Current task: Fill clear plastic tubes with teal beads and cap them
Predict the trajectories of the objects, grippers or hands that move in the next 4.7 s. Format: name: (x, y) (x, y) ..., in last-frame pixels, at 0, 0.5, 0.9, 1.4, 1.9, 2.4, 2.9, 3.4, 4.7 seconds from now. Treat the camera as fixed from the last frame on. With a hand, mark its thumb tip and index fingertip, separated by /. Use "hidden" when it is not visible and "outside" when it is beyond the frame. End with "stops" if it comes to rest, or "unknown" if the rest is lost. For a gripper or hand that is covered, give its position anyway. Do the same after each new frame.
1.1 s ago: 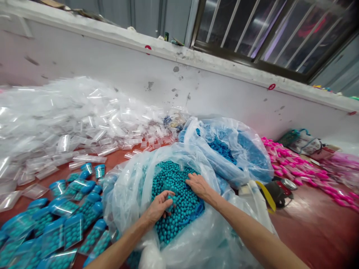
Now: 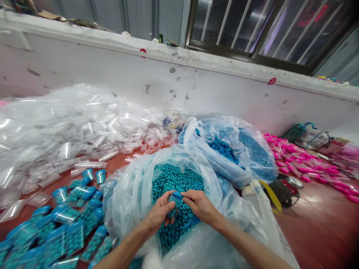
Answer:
clear plastic tube: (172, 208) (172, 213) (173, 214) (170, 212) (174, 213) (167, 194) (72, 249) stops
blue tube cap: (177, 197) (175, 201) (176, 201) (173, 201) (172, 199) (156, 193) (72, 236) stops
left hand: (178, 201)/(177, 193) (180, 202)/(178, 198) (180, 203)/(177, 195) (178, 203)/(175, 196) (179, 201)/(177, 195) (157, 197)/(157, 190) (160, 200)/(160, 191) (173, 199)/(175, 193) (175, 200)/(173, 198)
right hand: (182, 199)/(180, 203) (182, 205)/(182, 213) (182, 205)/(178, 208) (181, 198)/(180, 189) (169, 224)/(171, 199) (176, 211)/(174, 193) (188, 221)/(187, 217) (196, 188)/(188, 186) (187, 186)/(188, 188)

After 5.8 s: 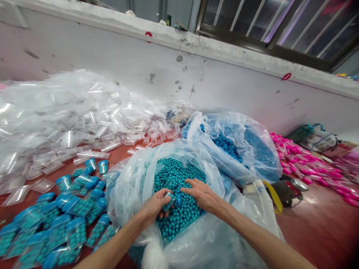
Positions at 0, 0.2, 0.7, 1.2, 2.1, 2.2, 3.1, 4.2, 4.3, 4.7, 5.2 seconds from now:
clear plastic tube: (168, 201) (167, 201) (165, 205) (168, 204) (168, 206) (169, 205) (168, 203) (170, 201) (172, 208) (174, 213) (141, 216)
blue tube cap: hidden hidden hidden hidden hidden hidden (175, 192) (172, 192) (171, 195) (173, 198) (145, 208)
strip of blue plastic caps: (179, 199) (178, 198) (184, 184) (289, 200) (300, 218) stops
left hand: (174, 195)/(173, 195) (171, 194)/(170, 193) (172, 197)/(170, 196) (175, 197)/(172, 196) (174, 201)/(172, 197) (176, 202)/(173, 196) (173, 196)/(172, 193) (175, 196)/(171, 185) (177, 197)/(175, 187) (180, 198)/(177, 199) (105, 197)/(106, 188)
right hand: (192, 193)/(179, 192) (185, 193)/(175, 191) (186, 189)/(184, 191) (290, 202)/(286, 208) (196, 182)/(193, 183) (181, 192)/(178, 193) (180, 195)/(174, 196) (169, 210)/(170, 185) (164, 231)/(171, 187) (165, 227)/(171, 190) (203, 196)/(201, 201)

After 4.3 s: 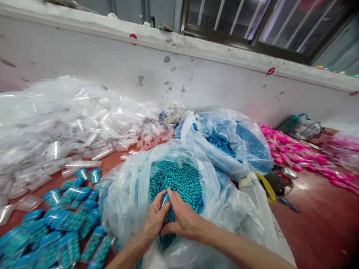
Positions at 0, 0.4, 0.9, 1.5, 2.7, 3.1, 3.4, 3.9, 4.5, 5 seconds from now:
clear plastic tube: (168, 211) (171, 216) (136, 224) (85, 235) stops
blue tube cap: (166, 199) (169, 201) (140, 216) (95, 239) stops
clear plastic tube: hidden hidden hidden hidden (169, 200) (168, 204) (167, 205) (167, 210) (171, 207) (167, 212)
blue tube cap: hidden hidden hidden (181, 187) (172, 188) (171, 194) (169, 194) (165, 197) (170, 196) (163, 200)
left hand: (173, 200)/(171, 190) (176, 200)/(174, 201) (97, 208)/(99, 198) (168, 192)/(168, 189) (172, 192)/(169, 182) (173, 192)/(171, 188) (172, 194)/(169, 188) (173, 196)/(171, 193) (173, 199)/(172, 192) (168, 198)/(167, 197)
right hand: (162, 236)/(167, 190) (163, 231)/(167, 193) (200, 196)/(198, 200) (181, 191)/(182, 188) (178, 189)/(175, 193) (178, 197)/(174, 204) (175, 188)/(172, 178) (164, 229)/(164, 194) (165, 224)/(164, 193) (161, 232)/(160, 196)

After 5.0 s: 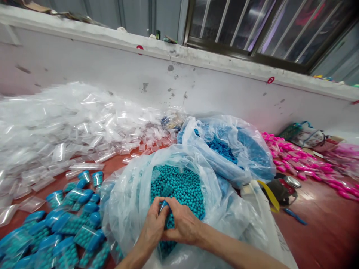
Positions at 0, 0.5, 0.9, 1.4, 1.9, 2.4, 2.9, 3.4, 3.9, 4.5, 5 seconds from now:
clear plastic tube: (167, 217) (122, 220) (79, 223) stops
blue tube cap: (164, 205) (124, 207) (89, 208) stops
clear plastic tube: hidden hidden hidden hidden hidden (164, 189) (167, 189) (166, 198) (166, 201) (168, 210) (169, 208)
blue tube cap: hidden hidden hidden hidden hidden hidden (175, 191) (180, 196) (171, 192) (170, 200) (171, 198)
left hand: (169, 203)/(168, 202) (96, 207)/(99, 195) (167, 192)/(165, 179) (169, 191)/(170, 183) (167, 190)/(168, 185) (166, 190)/(166, 186) (166, 196)/(166, 184) (166, 198)/(166, 197) (174, 198)/(173, 197) (174, 201)/(172, 197) (174, 204)/(170, 189)
right hand: (161, 238)/(161, 201) (190, 169)/(187, 167) (188, 176)/(184, 176) (195, 187)/(184, 183) (188, 177)/(186, 176) (185, 186)/(182, 186) (177, 191)/(175, 192) (182, 194)/(181, 197) (174, 191)/(173, 192) (177, 204)/(176, 210) (173, 203)/(169, 195)

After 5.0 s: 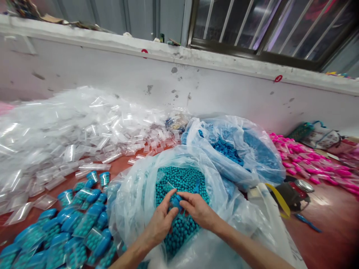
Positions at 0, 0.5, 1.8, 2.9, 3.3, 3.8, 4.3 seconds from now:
clear plastic tube: hidden hidden (170, 196) (172, 206) (173, 210) (165, 208) (171, 231)
blue tube cap: hidden hidden hidden (176, 197) (176, 199) (168, 198) (173, 215)
left hand: (179, 206)/(175, 191) (180, 201)/(178, 198) (173, 191)/(173, 192) (178, 200)/(175, 191) (179, 198)/(176, 195) (173, 201)/(168, 189) (181, 222)/(174, 203)
right hand: (178, 205)/(174, 196) (166, 228)/(168, 200) (180, 192)/(177, 189) (181, 197)/(184, 205) (181, 204)/(176, 209) (172, 196)/(175, 180) (157, 258)/(171, 208)

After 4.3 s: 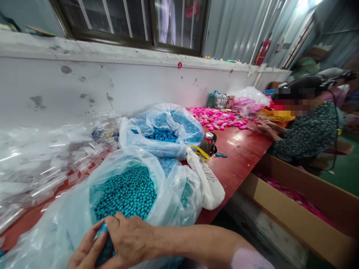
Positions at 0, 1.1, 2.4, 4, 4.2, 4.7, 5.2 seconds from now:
plastic bag of teal beads: (121, 205) (125, 223) (123, 218) (119, 215) (120, 215) (126, 218) (125, 221)
empty clear plastic tube: (129, 227) (129, 227) hidden (86, 220) (95, 227) (95, 222) (95, 222)
left hand: (108, 232)/(109, 218) outside/(105, 241) (144, 255)/(151, 244) (116, 256)/(126, 238) (115, 256)/(124, 241) unknown
right hand: outside/(102, 226) (174, 207)/(169, 208) (148, 209)/(149, 211) (89, 235)/(90, 223) (107, 223)/(107, 218) (147, 255)/(153, 252) (142, 240)/(145, 237)

